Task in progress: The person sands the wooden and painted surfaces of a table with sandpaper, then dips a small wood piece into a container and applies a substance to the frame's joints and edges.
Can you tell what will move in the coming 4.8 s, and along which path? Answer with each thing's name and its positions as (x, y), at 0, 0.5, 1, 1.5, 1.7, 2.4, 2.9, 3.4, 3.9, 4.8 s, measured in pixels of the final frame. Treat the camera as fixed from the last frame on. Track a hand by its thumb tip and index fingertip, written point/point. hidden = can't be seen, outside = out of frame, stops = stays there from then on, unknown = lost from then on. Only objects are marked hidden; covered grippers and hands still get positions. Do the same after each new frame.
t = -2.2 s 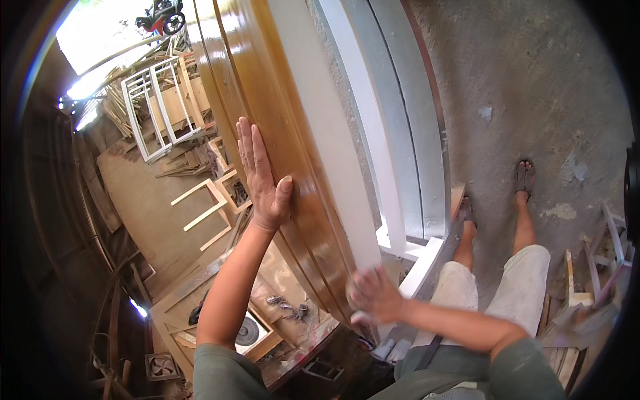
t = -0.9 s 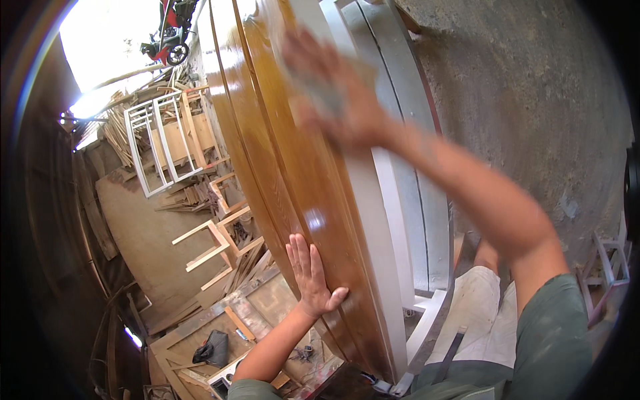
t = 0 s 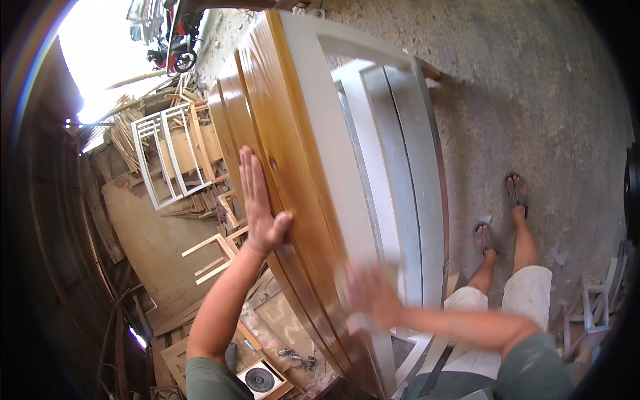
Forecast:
folded grey and cream sandpaper sheet: (362, 285) (306, 122) (412, 34) (424, 51) (418, 49) (401, 48) (406, 61) (404, 72) (412, 63) (413, 62)
left hand: (292, 214)/(253, 155) (294, 228)/(256, 172) (297, 234)/(258, 168) unknown
right hand: (340, 323)/(334, 276) (272, 173)/(273, 104) (387, 27)/(385, 26) (407, 43)/(416, 51) (409, 38)/(394, 43) (390, 39)/(367, 43) (419, 54)/(405, 50) (409, 61)/(394, 54) (418, 51)/(404, 46) (414, 64)/(390, 66)

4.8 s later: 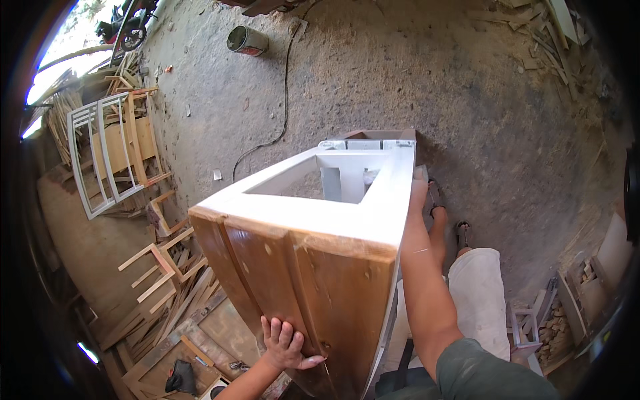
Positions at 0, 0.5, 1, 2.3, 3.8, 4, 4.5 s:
folded grey and cream sandpaper sheet: (425, 169) (429, 176) (443, 218) (458, 119) (446, 104) (444, 104) (413, 128)
left hand: (323, 361)/(298, 333) (329, 358)/(306, 332) (484, 386)/(488, 360) (418, 184)/(406, 176) (354, 210)/(412, 208) (357, 209)/(418, 203) (353, 194)/(418, 186)
right hand: (421, 164)/(393, 152) (434, 167)/(415, 165) (455, 192)/(430, 192) (458, 137)/(460, 129) (452, 114)/(452, 107) (447, 115)/(449, 109) (423, 133)/(432, 127)

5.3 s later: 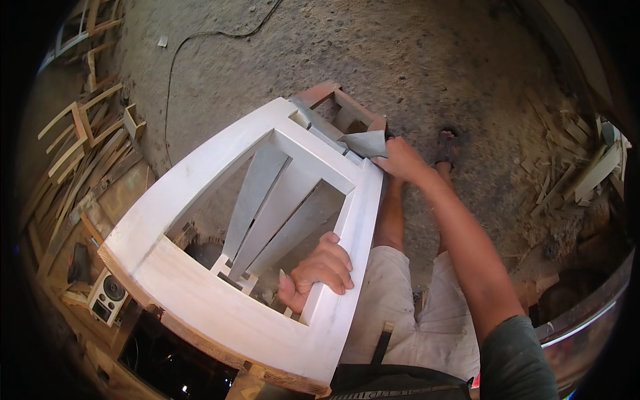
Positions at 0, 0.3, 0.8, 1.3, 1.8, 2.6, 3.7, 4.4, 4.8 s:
folded grey and cream sandpaper sheet: (366, 144) (365, 146) (381, 139) (361, 195) (374, 169) (372, 170) (388, 214) (287, 104) (249, 113)
left hand: (278, 274)/(338, 293) (278, 276)/(337, 293) (274, 273)/(334, 291) (273, 275)/(334, 290) (271, 277)/(333, 291) (359, 355)/(367, 341) (177, 325)/(127, 271) (186, 331)/(130, 275) (193, 318)/(133, 264)
right hand: (374, 162)/(383, 155) (376, 164)/(383, 155) (395, 154)/(398, 151) (353, 202)/(361, 173) (360, 175)/(364, 164) (361, 175)/(366, 155) (354, 248)/(350, 211) (255, 108)/(265, 94) (233, 118)/(252, 95)

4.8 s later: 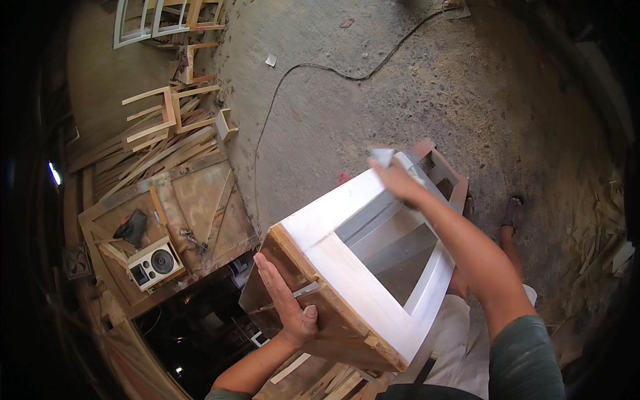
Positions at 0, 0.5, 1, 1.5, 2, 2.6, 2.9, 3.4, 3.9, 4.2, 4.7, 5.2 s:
folded grey and cream sandpaper sheet: (388, 163) (359, 237) (309, 195) (317, 207) (314, 203) (429, 194) (456, 186) (460, 191) (465, 220) (448, 238) (461, 270) (416, 207)
right hand: (378, 164)/(390, 149) (347, 266)/(345, 226) (293, 233)/(284, 184) (305, 248)/(297, 195) (299, 230)/(284, 189) (417, 198)/(407, 173) (445, 208)/(418, 201) (452, 217)/(427, 213) (449, 248)/(444, 244) (442, 259)/(436, 257) (461, 305)/(429, 300) (417, 186)/(405, 194)

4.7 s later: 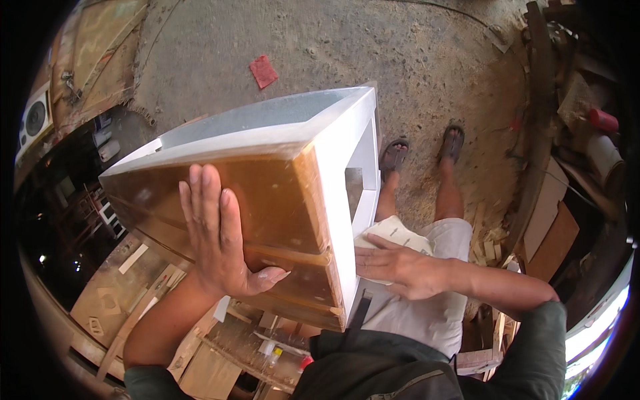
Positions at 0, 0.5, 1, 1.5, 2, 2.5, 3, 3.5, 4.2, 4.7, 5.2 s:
folded grey and cream sandpaper sheet: (392, 243) (382, 163) (363, 193) (373, 160) (404, 65) (334, 74) hidden hidden hidden (172, 172) (184, 172)
left hand: (286, 268)/(227, 186) (277, 277)/(223, 212) (278, 289)/(227, 228) (287, 284)/(233, 222) (311, 287)/(284, 226) (190, 252)/(182, 258) (186, 239)/(188, 261) (193, 225)/(195, 250) (147, 197)/(161, 232) (136, 175)/(177, 235) (128, 171)/(165, 249)
right hand: (380, 274)/(350, 257) (396, 144)/(374, 140) (383, 146)/(361, 145) (385, 127)/(364, 128) (407, 71)/(392, 74) (357, 87)/(322, 80) (282, 156)/(277, 164) (238, 167)/(237, 177) (175, 170)/(173, 175) (174, 175)/(171, 179) (180, 176)/(180, 180)

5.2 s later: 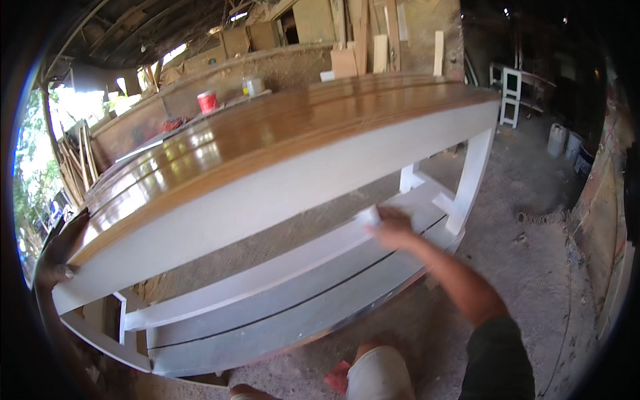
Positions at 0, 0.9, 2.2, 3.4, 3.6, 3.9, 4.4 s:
folded grey and cream sandpaper sheet: (380, 216) (180, 303) (168, 316) (172, 305) (209, 298) (185, 306) (283, 270)
left hand: (71, 280)/(82, 217) (82, 285)/(90, 231) (74, 296)/(72, 251) (72, 283)/(80, 251) (76, 280)/(76, 242) (72, 280)/(62, 246) (68, 283)/(60, 247)
right hand: (378, 209)/(385, 200) (174, 319)/(167, 306) (167, 335)/(151, 322) (175, 322)/(158, 318) (205, 315)/(187, 309) (183, 313)/(165, 308) (266, 294)/(249, 281)

